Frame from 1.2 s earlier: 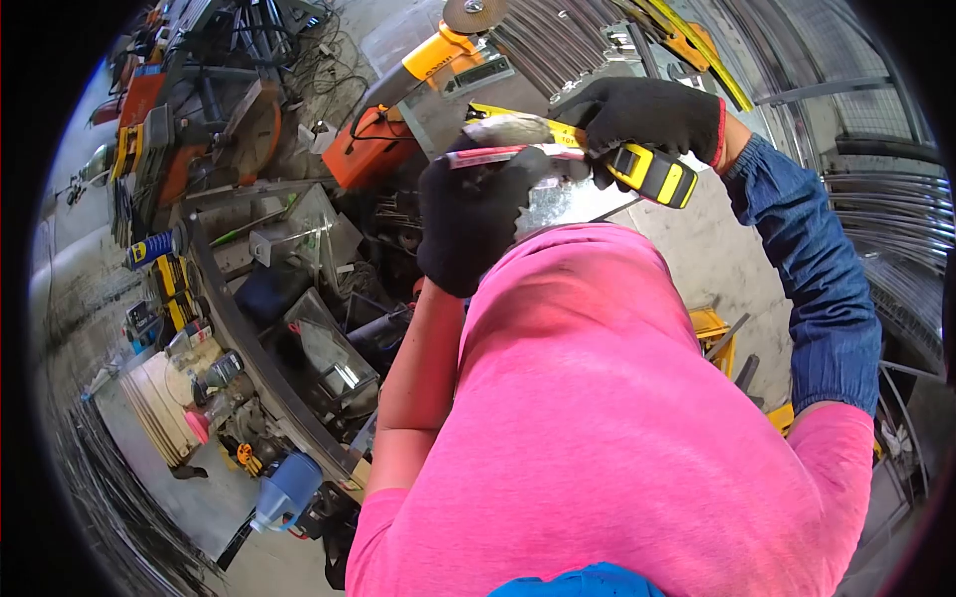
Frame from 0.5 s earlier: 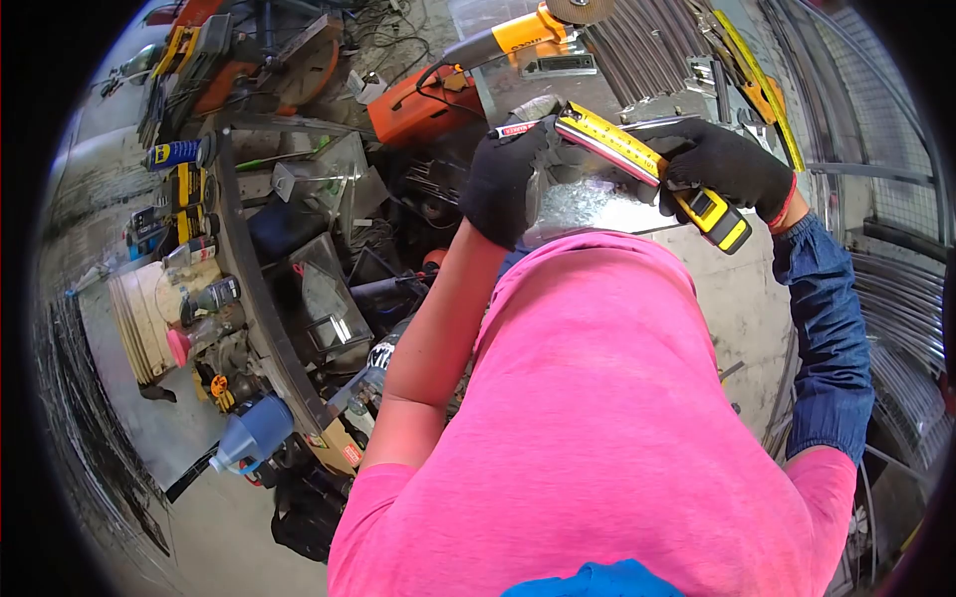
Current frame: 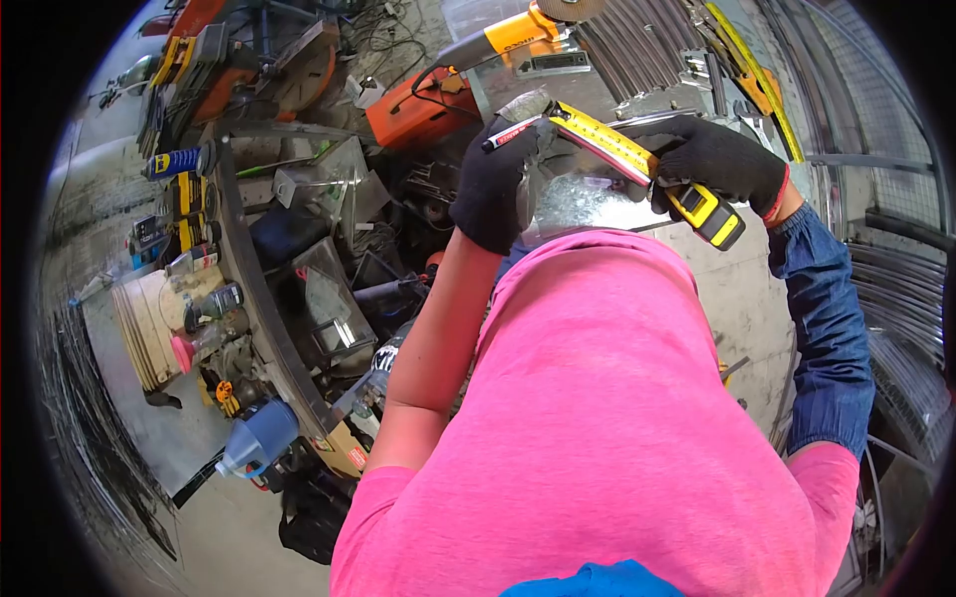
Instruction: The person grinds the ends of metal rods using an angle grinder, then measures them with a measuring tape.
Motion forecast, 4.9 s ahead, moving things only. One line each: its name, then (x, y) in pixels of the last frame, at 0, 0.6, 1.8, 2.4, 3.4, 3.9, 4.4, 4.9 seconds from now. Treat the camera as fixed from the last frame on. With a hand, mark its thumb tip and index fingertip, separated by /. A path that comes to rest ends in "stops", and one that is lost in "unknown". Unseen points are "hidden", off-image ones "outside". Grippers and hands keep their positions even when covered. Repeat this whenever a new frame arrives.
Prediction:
white and red marker pen: (514, 133) (530, 128) (483, 113) (584, 193) (593, 197) (593, 196) (592, 194) (462, 113)
left hand: (533, 122)/(549, 103) (550, 131)/(560, 125) (512, 116)/(510, 84) (607, 212)/(624, 191) (616, 214)/(634, 193) (617, 213)/(637, 190) (613, 210)/(633, 192) (484, 115)/(477, 89)
right hand: (661, 173)/(628, 169) (653, 181)/(619, 169) (656, 193)/(623, 177) (653, 196)/(632, 194) (658, 201)/(639, 195) (652, 197)/(631, 191) (652, 186)/(627, 185) (655, 188)/(614, 179)

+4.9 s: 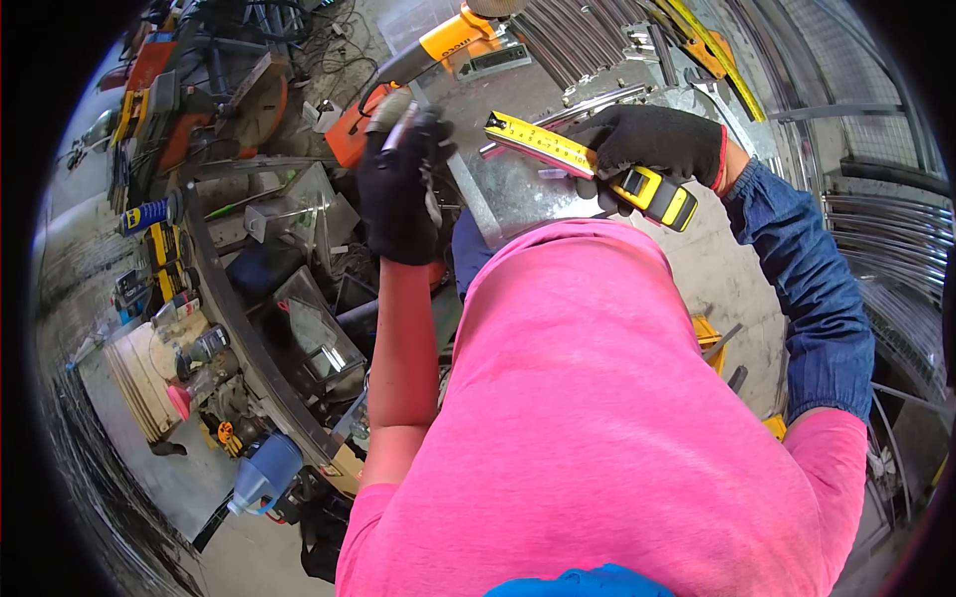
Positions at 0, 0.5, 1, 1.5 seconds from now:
yellow and black tape measure: (654, 196) (643, 184) (727, 142) (712, 126)
white and red marker pen: (400, 127) (457, 124) (410, 124) (402, 129)
short shiny metal rod: (541, 157) (536, 140) (472, 117) (466, 114)
left hand: (421, 125)/(413, 100) (485, 114)/(491, 95) (422, 115)/(422, 97) (414, 120)/(410, 100)
right hand: (606, 168)/(564, 166) (594, 146)/(553, 134) (739, 64)/(716, 56) (731, 71)/(745, 66)

